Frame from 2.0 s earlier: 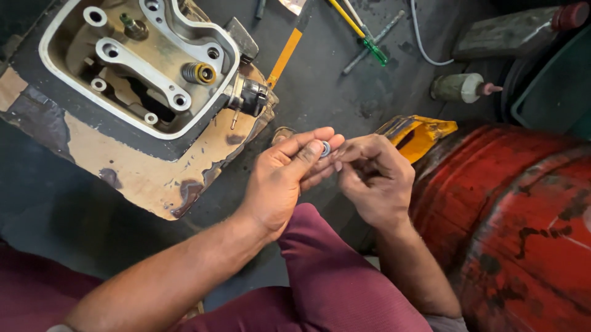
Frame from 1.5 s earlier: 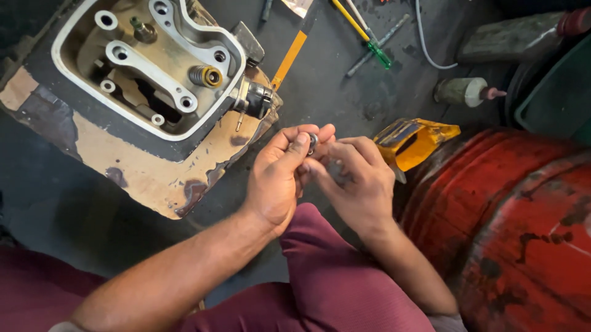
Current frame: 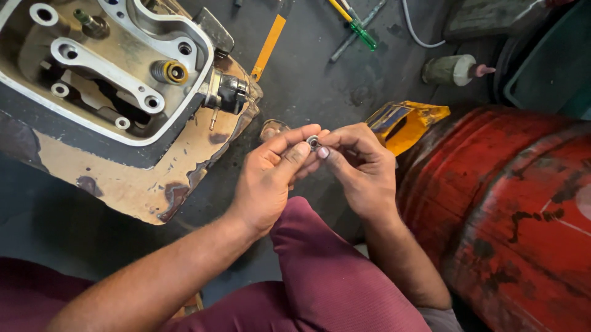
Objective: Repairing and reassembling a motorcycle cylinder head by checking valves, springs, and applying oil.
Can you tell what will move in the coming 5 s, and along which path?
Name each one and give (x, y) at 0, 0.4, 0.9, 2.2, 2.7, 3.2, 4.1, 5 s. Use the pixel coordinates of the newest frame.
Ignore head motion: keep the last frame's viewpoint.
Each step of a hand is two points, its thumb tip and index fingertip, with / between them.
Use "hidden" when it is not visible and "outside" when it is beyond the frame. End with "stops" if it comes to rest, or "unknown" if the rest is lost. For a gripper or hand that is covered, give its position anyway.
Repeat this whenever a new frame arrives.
right hand: (324, 152)/(326, 142) (322, 153)/(323, 144) (318, 155)/(323, 144) (315, 159)/(322, 155) (330, 158)/(334, 147) (340, 154)/(340, 145) (327, 147)/(336, 146) (335, 152)/(338, 145)

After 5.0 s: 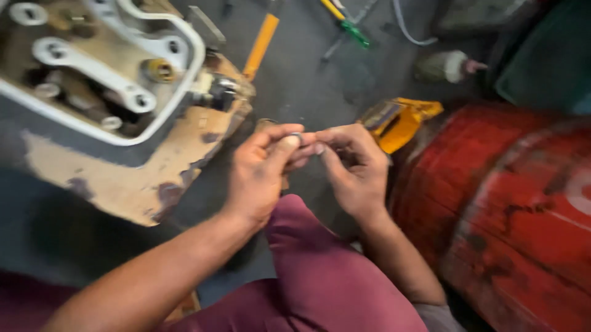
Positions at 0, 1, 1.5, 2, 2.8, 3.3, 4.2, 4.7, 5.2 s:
small round metal valve spring retainer: (295, 138) (291, 163) (287, 164) (287, 167) (311, 151) (303, 152) (163, 76) (151, 77) (141, 78)
left hand: (288, 140)/(297, 129) (296, 172)/(299, 149) (292, 178)/(290, 152) (296, 179)/(288, 153) (313, 163)/(311, 145) (303, 166)/(302, 144) (173, 96)/(153, 67) (152, 99)/(140, 72) (160, 93)/(150, 62)
right hand: (319, 145)/(321, 138) (388, 125)/(385, 118) (417, 130)/(412, 119) (391, 129)/(385, 119) (350, 163)/(324, 152) (335, 164)/(311, 153) (372, 140)/(366, 122) (417, 120)/(420, 111) (403, 129)/(397, 120)

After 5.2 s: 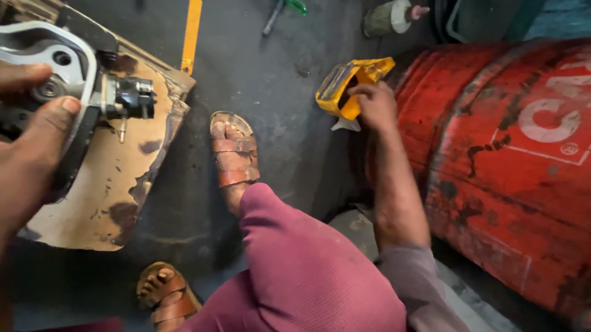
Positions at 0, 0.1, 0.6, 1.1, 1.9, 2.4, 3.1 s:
small round metal valve spring retainer: (49, 89) (48, 89) (61, 101) (47, 106) (58, 103) (42, 69) (42, 69)
left hand: (68, 103)/(48, 70) (64, 103)/(41, 75) (42, 122)/(7, 93) (20, 133)/outside (41, 130)/(9, 100) outside outside
right hand: (360, 99)/(353, 91) (367, 95)/(358, 87) (134, 107)/(93, 93) (92, 107)/(21, 114) (160, 39)/(134, 25) (210, 33)/(202, 12) (209, 127)/(213, 114)

